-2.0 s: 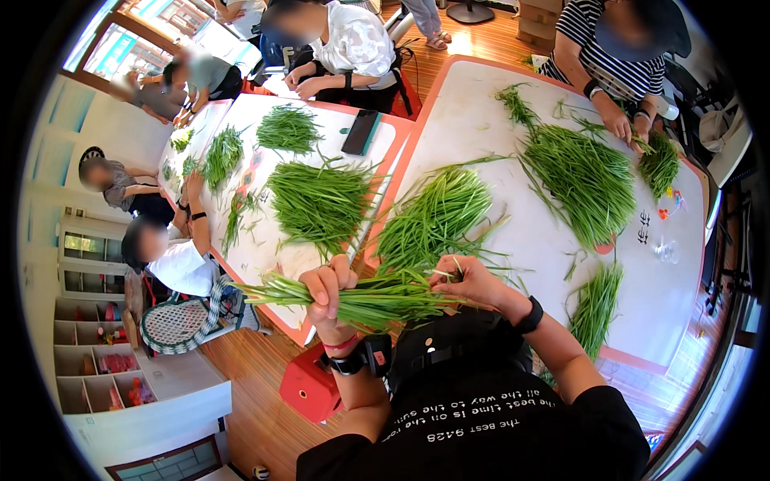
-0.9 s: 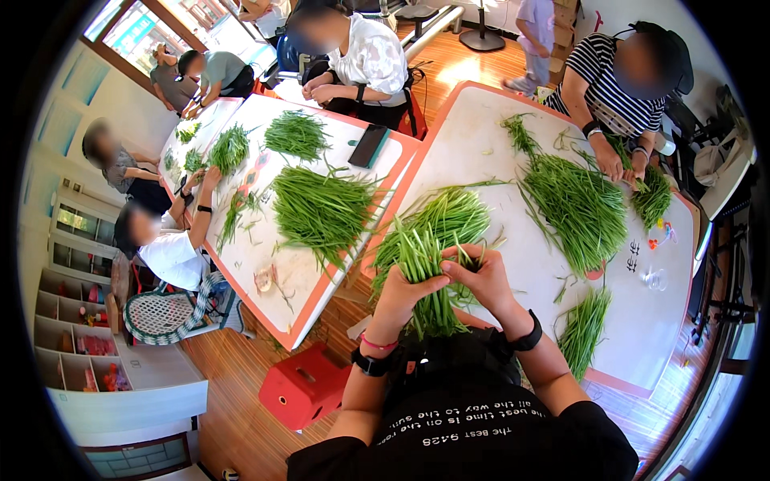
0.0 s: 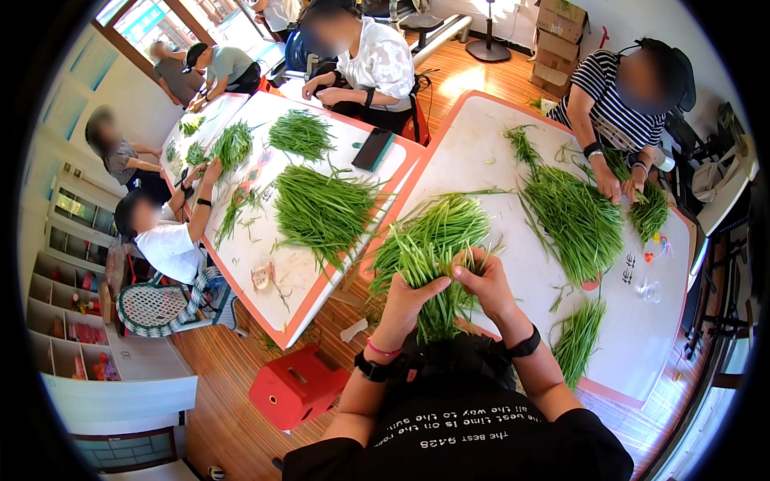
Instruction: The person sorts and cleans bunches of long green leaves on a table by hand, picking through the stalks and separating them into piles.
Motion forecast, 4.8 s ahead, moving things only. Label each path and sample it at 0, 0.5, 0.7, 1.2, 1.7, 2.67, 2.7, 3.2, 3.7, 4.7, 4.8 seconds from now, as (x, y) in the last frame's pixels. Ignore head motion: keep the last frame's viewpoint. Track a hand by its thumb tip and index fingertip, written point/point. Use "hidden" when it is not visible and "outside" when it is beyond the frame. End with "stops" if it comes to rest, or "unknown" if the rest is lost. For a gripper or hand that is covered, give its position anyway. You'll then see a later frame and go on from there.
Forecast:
bundle of green stalks: (469, 265) (490, 273) (476, 265) (474, 268) (480, 263) (476, 272) (477, 272) (507, 264) (491, 266) (510, 265) (524, 263)
left hand: (446, 277)/(443, 262) (437, 276)/(438, 265) (447, 281)/(446, 267) (449, 280)/(447, 267) (456, 286)/(454, 276) (453, 283)/(453, 274) (454, 283)/(454, 273) (441, 274)/(442, 269) stops
right hand: (454, 266)/(458, 268) (502, 238)/(491, 238) (455, 265)/(452, 263) (460, 261)/(459, 263) (466, 256)/(461, 257) (455, 272)/(458, 272) (455, 273)/(458, 273) (513, 235)/(504, 238) (486, 251)/(482, 258) (523, 237)/(514, 241) (540, 232)/(532, 232)

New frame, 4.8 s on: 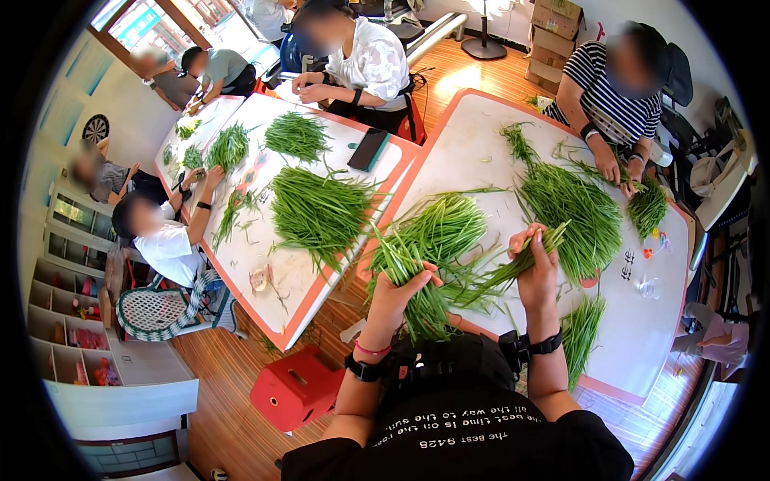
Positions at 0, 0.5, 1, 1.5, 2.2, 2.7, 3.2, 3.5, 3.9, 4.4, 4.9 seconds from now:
bunch of long green leaves: (411, 283) (424, 287) (407, 282) (424, 287) (423, 285) (423, 288) (424, 287) (432, 290) (425, 288) (431, 287) (417, 284)
bundle of green stalks: (520, 262) (483, 270) (505, 265) (491, 274) (485, 273) (482, 272) (484, 271) (480, 274) (499, 266) (474, 276) (498, 272)
left hand: (428, 274)/(433, 268) (443, 281)/(442, 271) (415, 266)/(418, 260) (441, 278)/(444, 275) (441, 276)/(440, 271) (443, 277)/(440, 271) (445, 279)/(445, 275) (454, 289)/(453, 286) (447, 282)/(446, 277) (454, 288)/(450, 275) (438, 276)/(436, 275)
right hand: (536, 231)/(528, 230) (462, 264)/(463, 260) (535, 237)/(524, 240) (494, 246)/(485, 255) (472, 261)/(471, 260) (471, 260)/(469, 259) (472, 260)/(468, 261) (468, 263)/(465, 259) (499, 246)/(489, 255) (452, 276)/(451, 274) (508, 244)/(500, 256)

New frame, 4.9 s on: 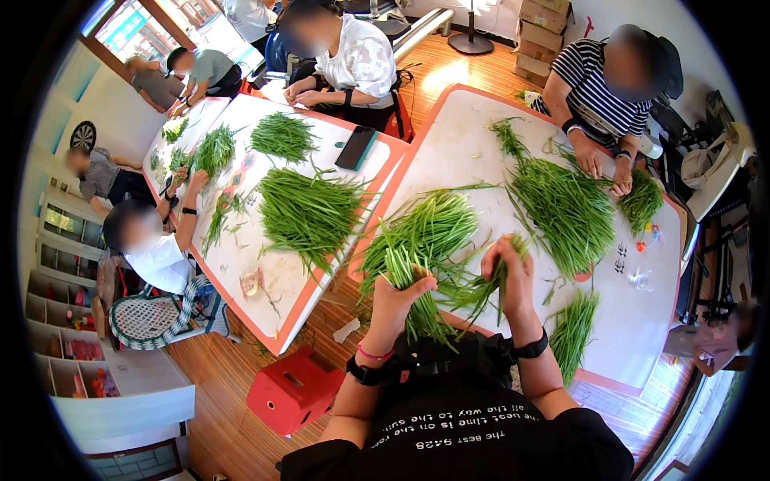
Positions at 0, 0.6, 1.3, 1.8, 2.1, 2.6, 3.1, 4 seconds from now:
bunch of long green leaves: (411, 286) (424, 288) (430, 290) (418, 288) (420, 287) (428, 290) (423, 288) (422, 291)
bundle of green stalks: (493, 272) (476, 274) (487, 270) (499, 272) (473, 281) (472, 279) (481, 275) (483, 281)
left hand: (432, 278)/(430, 276) (447, 288)/(446, 281) (452, 292)/(451, 282) (439, 278)/(440, 273) (443, 280)/(445, 275) (448, 286)/(450, 283) (441, 275)/(447, 272) (445, 289)/(452, 288)
right hand: (502, 243)/(495, 255) (458, 266)/(458, 265) (465, 269)/(464, 264) (498, 244)/(488, 251) (459, 266)/(456, 271) (450, 273)/(449, 271) (469, 261)/(466, 260) (469, 262)/(467, 262)

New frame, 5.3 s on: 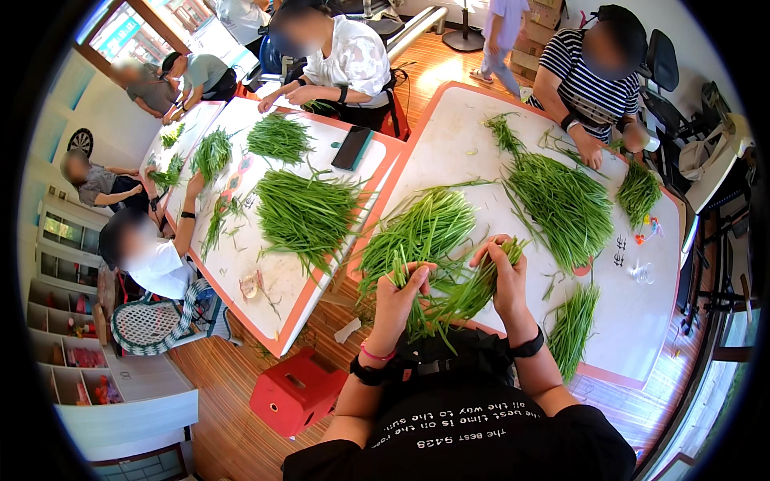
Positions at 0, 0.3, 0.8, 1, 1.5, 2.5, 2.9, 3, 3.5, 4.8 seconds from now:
bunch of long green leaves: (407, 286) (427, 293) (432, 294) (408, 289) (428, 292) (401, 283) (421, 288) stops
bundle of green stalks: (484, 279) (479, 278) (467, 281) (482, 279) (464, 285) (477, 279) (468, 282) (468, 279) (465, 280) (463, 287)
left hand: (425, 269)/(435, 270) (443, 281)/(452, 279) (451, 294)/(453, 293) (431, 275)/(441, 272) (450, 293)/(451, 271) (416, 265)/(431, 269) (440, 279)/(449, 285) (438, 275)/(449, 280) (442, 279)/(448, 272) (442, 281)/(446, 299)
right hand: (490, 244)/(484, 248) (477, 245)/(472, 246) (451, 271)/(450, 271) (479, 247)/(475, 249) (443, 277)/(442, 275) (489, 248)/(483, 249) (453, 266)/(451, 264) (463, 255)/(460, 254) (458, 257)/(456, 259) (448, 269)/(449, 267)

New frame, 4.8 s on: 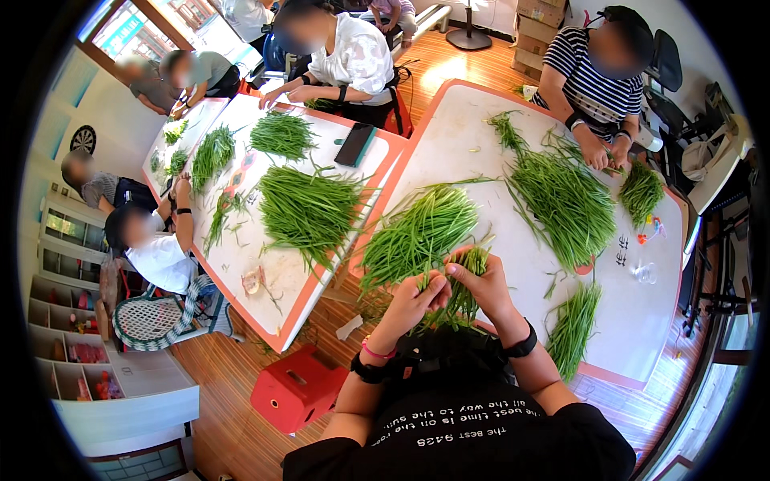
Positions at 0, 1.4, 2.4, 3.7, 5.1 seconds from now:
left hand: (443, 276)/(447, 295) (441, 273)/(445, 270) (437, 272)/(445, 269) (438, 274)/(442, 268) (442, 278)/(435, 238)
right hand: (450, 265)/(450, 263) (458, 256)/(457, 260) (453, 259)/(454, 254) (447, 265)/(442, 262) (440, 279)/(438, 272)

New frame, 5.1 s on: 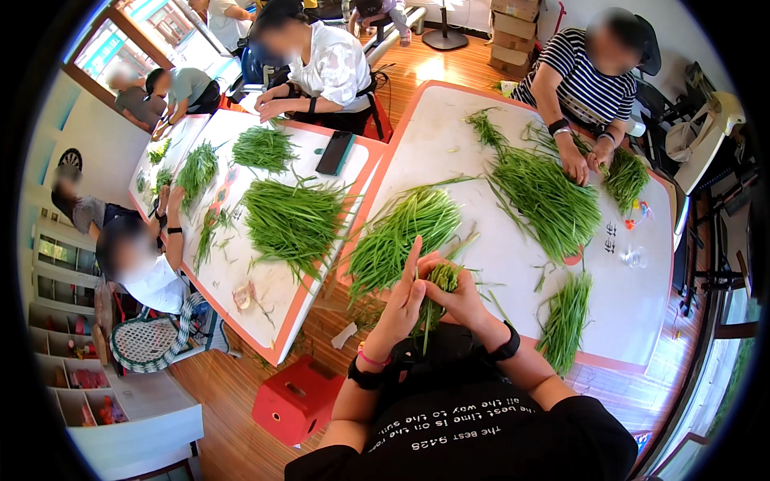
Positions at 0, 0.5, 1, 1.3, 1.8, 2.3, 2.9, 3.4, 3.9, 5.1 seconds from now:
bundle of green stalks: (438, 292) (469, 286) (607, 304) (598, 343) (561, 317) (563, 303) stops
handful of long green leaves: hidden hidden hidden hidden hidden hidden (412, 225) (408, 219) (399, 224) (406, 273)
left hand: (425, 280)/(416, 241) (469, 317)/(470, 270) (427, 303)/(429, 292) (416, 306)/(415, 294) (417, 312)/(414, 297) (406, 248)/(404, 243) (417, 203)/(401, 200) (418, 204)/(416, 201) (410, 211)/(399, 196) (424, 259)/(427, 257)
right hand: (424, 281)/(422, 274) (474, 265)/(474, 260) (659, 271)/(655, 266) (598, 315)/(599, 320) (556, 282)/(571, 276) (549, 272)/(565, 250) (491, 304)/(495, 286) (490, 293)/(492, 275) (483, 305)/(487, 292) (480, 270)/(480, 257)

